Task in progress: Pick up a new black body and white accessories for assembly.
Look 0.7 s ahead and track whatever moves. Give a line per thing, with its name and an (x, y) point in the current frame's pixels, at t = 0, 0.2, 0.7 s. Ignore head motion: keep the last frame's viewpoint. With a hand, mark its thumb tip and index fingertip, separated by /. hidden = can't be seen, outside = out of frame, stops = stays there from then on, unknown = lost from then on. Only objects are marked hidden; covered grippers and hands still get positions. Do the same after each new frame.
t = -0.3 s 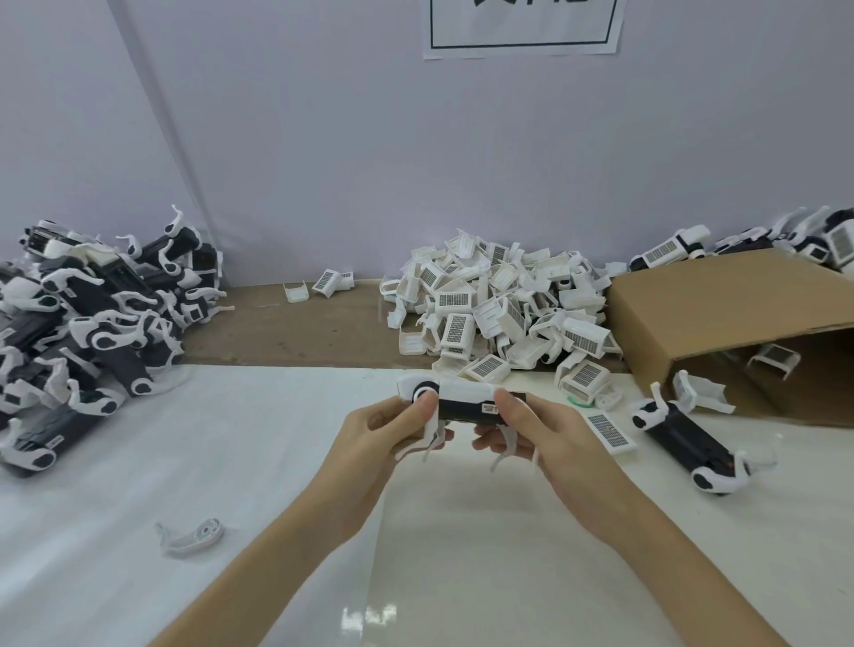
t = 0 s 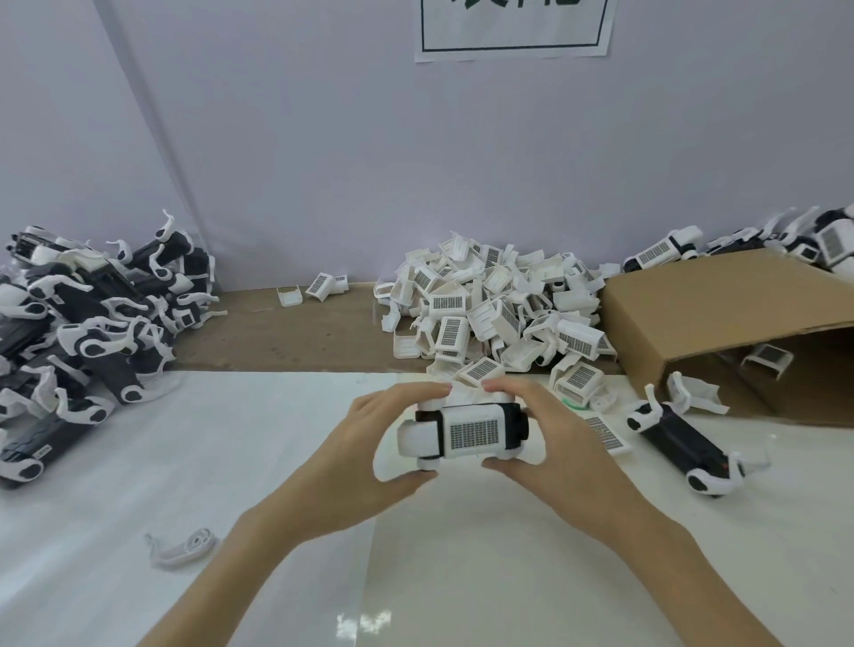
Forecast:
black and white toy robot dog: (467, 431) (466, 426) (553, 323)
left hand: (429, 468)/(440, 390) (430, 459)/(439, 385) (374, 376)/(406, 381)
right hand: (485, 464)/(483, 388) (489, 447)/(487, 378) (584, 311)/(538, 346)

